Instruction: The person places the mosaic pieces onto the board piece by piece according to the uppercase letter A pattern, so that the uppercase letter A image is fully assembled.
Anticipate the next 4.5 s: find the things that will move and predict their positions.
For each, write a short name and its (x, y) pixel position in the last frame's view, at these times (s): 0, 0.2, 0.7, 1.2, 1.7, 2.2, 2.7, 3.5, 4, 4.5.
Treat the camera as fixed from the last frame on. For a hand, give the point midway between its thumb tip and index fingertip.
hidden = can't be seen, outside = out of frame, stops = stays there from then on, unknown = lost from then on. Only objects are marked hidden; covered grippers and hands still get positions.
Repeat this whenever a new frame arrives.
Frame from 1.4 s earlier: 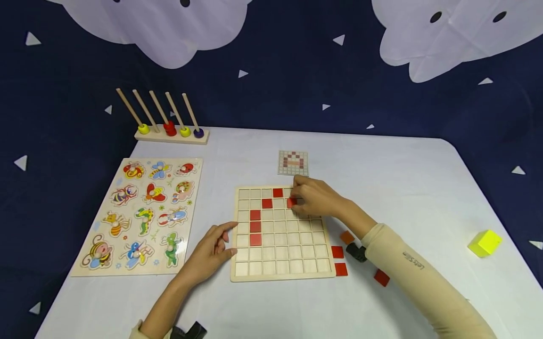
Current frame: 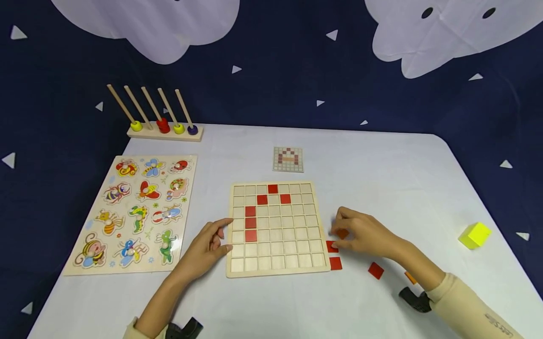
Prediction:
red square mosaic tile: (332, 247) (332, 247) (335, 246) (322, 228) (301, 210) stops
right hand: (333, 244) (336, 251) (339, 249) (327, 231) (304, 212) (300, 211) (313, 222) (339, 268) (339, 267) (339, 258)

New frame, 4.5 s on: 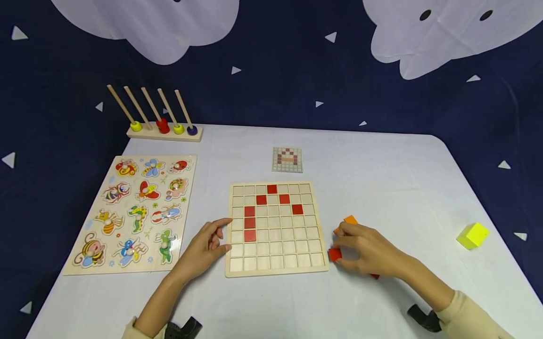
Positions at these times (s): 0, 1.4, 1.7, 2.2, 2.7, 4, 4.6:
red square mosaic tile: (335, 254) (299, 220) stops
red square mosaic tile: (376, 276) (376, 276) (376, 276) (376, 276) (375, 269) (337, 249) (309, 238)
right hand: (337, 258) (301, 223) (302, 224) (341, 243) (373, 271) (340, 252) (313, 241)

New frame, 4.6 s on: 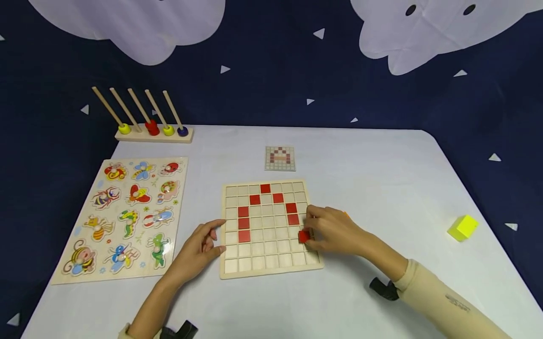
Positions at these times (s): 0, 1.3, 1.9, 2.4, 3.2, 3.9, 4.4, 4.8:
orange square mosaic tile: (405, 272) (405, 272) (405, 272) (408, 269) (377, 252) (329, 236) (307, 234) (287, 227)
right hand: (308, 239) (331, 235) (397, 262) (408, 276) (380, 259) (330, 240) (310, 239) (289, 231)

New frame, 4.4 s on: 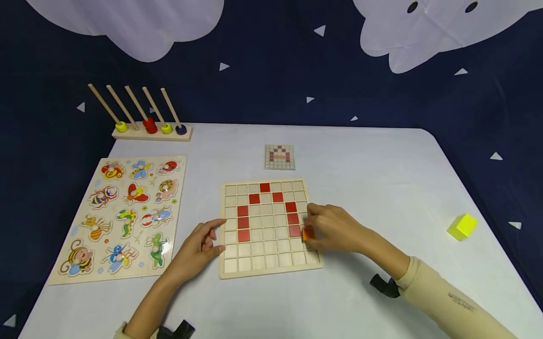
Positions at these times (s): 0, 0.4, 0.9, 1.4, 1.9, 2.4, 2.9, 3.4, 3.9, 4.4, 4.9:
orange square mosaic tile: (307, 234) (287, 226) (261, 222) (256, 221) stops
orange square mosaic tile: (335, 227) (335, 227) (335, 227) (335, 227) (335, 227) (335, 228) (334, 230) (311, 220) (270, 221) stops
right hand: (310, 238) (289, 230) (264, 224) (259, 225) (256, 225) (304, 221) (337, 233) (314, 224) (274, 222) (270, 224) (302, 217)

